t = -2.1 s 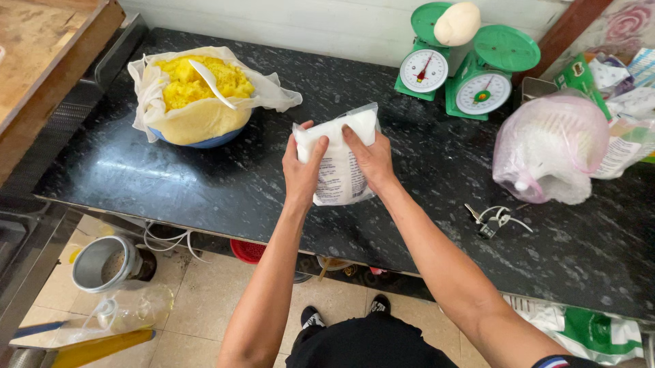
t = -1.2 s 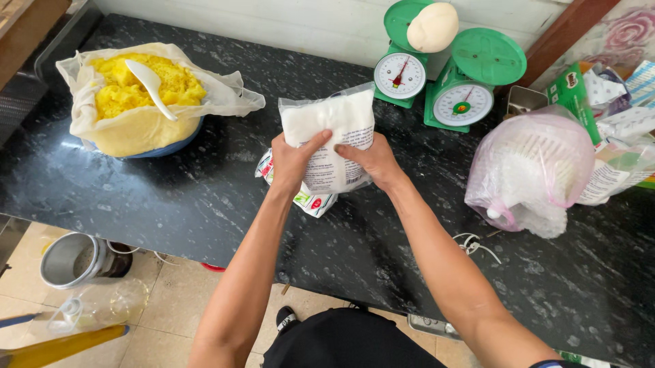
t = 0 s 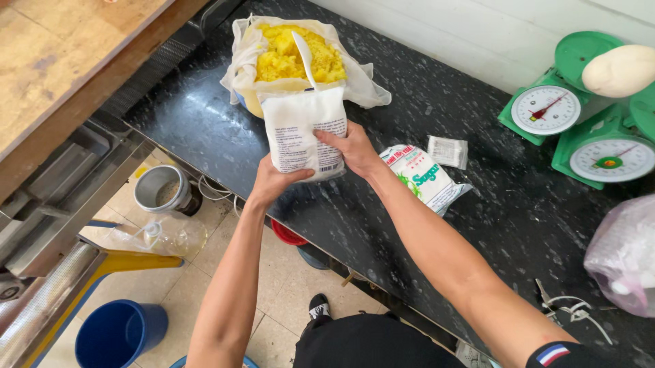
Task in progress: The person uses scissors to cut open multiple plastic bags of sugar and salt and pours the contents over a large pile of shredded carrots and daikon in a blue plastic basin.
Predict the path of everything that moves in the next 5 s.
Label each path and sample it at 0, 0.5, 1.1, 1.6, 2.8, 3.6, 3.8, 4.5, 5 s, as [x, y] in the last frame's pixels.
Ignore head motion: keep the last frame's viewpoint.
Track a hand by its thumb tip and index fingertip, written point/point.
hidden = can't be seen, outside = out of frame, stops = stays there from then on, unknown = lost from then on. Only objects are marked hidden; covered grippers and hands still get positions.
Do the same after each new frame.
white plastic bag with dark printed text: [305, 135] [265, 122] [283, 117] [293, 121] stops
sugar bag with green and red label: [422, 179] [422, 179] [422, 179] [418, 182] [361, 182] [358, 182] [356, 182] [352, 180] [304, 166]
left hand: [311, 174]/[304, 150] [275, 128]/[274, 110] [280, 105]/[281, 93] [276, 73]/[273, 65] [359, 160]/[354, 156] [346, 149]/[349, 152] [345, 151]/[349, 152] [326, 154]/[329, 148] [277, 137]/[273, 133]
right hand: [318, 135]/[313, 124] [302, 167]/[302, 140] [307, 162]/[312, 130] [420, 147]/[434, 143] [383, 167]/[382, 137] [396, 163]/[391, 165] [394, 166]/[390, 160] [395, 153]/[390, 149] [340, 132]/[340, 128]

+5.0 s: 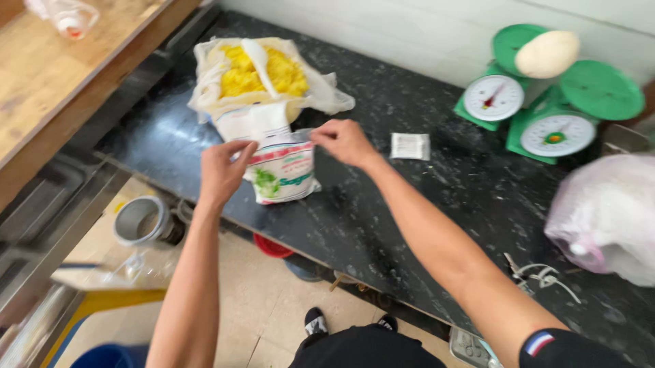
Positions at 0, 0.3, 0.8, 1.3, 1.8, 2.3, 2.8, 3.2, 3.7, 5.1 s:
sugar bag with green and red label: [283, 170] [297, 179] stops
left hand: [254, 142]/[250, 139] [319, 92]/[320, 93] [608, 117]/[614, 91] [562, 104]/[558, 117] [458, 247]/[453, 234] outside outside outside outside [456, 270]/[454, 257]
right hand: [313, 135]/[313, 132] [383, 107]/[375, 108] outside [631, 66]/[611, 84] [460, 228]/[447, 221] outside outside outside outside unknown

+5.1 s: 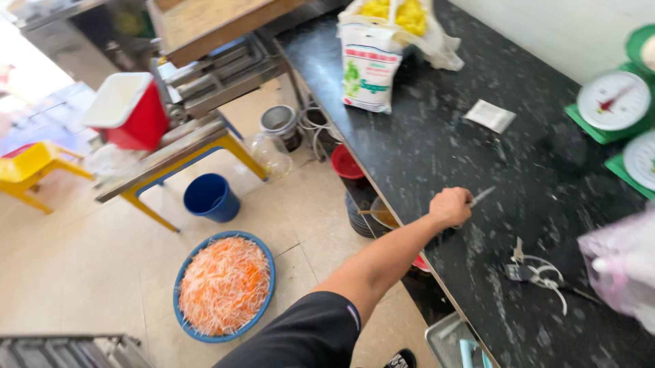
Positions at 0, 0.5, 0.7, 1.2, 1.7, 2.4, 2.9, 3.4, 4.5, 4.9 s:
partly filled clear bag of white granules: hidden hidden hidden [233, 179] [78, 202] [184, 244] [195, 250] [192, 251] [234, 254] [211, 249]
left hand: [466, 208]/[472, 201] [466, 204]/[470, 195] [476, 217]/[480, 186] [238, 214]/[227, 166] [108, 225]/[87, 218] [200, 278]/[186, 286] [227, 299]/[226, 299] [234, 292]/[235, 290] [228, 307]/[230, 300] [227, 310]/[229, 302]

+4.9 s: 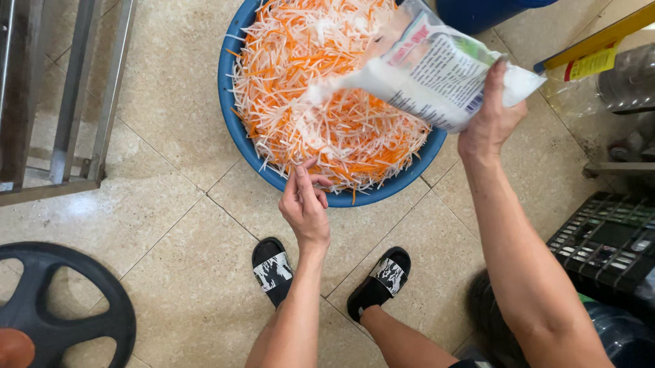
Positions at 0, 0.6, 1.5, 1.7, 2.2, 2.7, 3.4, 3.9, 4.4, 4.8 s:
partly filled clear bag of white granules: [438, 72] [407, 89] [406, 86] [381, 45] [459, 14] [491, 115] [512, 66] [554, 44] hidden hidden
left hand: [301, 170]/[316, 159] [299, 169]/[316, 157] [299, 170]/[315, 158] [299, 172]/[317, 161] [300, 177]/[321, 167] [306, 179]/[325, 171] [322, 196]/[339, 192] [492, 142]/[443, 116] unknown
right hand: [502, 66]/[490, 67] [465, 66]/[457, 76] [458, 57]/[450, 67] [438, 17]/[428, 26] outside [545, 109]/[537, 110] [580, 78]/[559, 78] [598, 85]/[544, 58] unknown

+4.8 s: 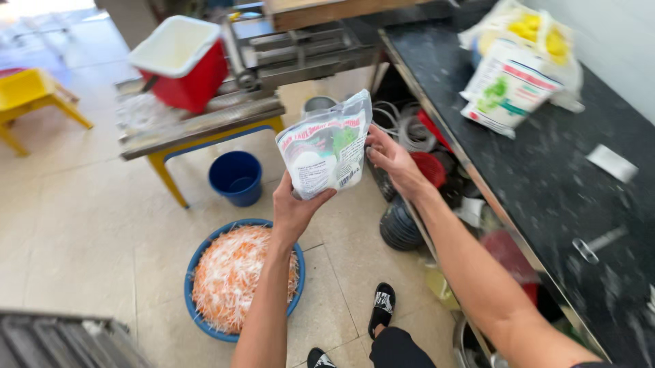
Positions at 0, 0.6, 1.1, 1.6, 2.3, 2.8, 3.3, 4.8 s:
small steel scissors: [597, 244] [597, 244] [597, 244] [597, 244] [597, 244] [597, 244] [597, 244] [528, 185]
partly filled clear bag of white granules: [325, 148] outside outside outside outside outside hidden hidden
left hand: [333, 191]/[313, 165] outside outside outside outside outside [608, 191]/[605, 200] [541, 89]/[541, 85]
right hand: [367, 154]/[362, 132] outside outside outside outside outside [644, 204]/[625, 206] [533, 199]/[532, 195]

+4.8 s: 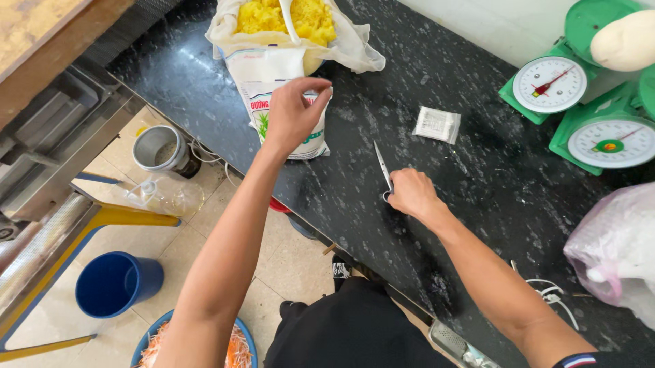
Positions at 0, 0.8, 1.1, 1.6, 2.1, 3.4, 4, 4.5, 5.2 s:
white plastic bag with dark printed text: [262, 74] [262, 74] [262, 74] [262, 74] [262, 74] [262, 74] [262, 74] [275, 82] [274, 83]
small steel scissors: [386, 176] [364, 110] [347, 100] [329, 97] [313, 98] [297, 26] [316, 11] [348, 71] [318, 69]
left hand: [327, 95]/[326, 85] [323, 84]/[325, 78] [323, 86]/[324, 78] [321, 82]/[322, 75] [320, 72]/[318, 63] [254, 63]/[254, 63] [258, 46]/[258, 36] [295, 52]/[297, 49] [291, 50]/[297, 46]
right hand: [395, 192]/[394, 184] [380, 147]/[383, 116] [364, 128]/[360, 98] [348, 121]/[342, 95] [329, 125]/[325, 104] [298, 59]/[304, 52] [304, 48]/[309, 35] [367, 96]/[366, 67] [337, 89]/[330, 67]

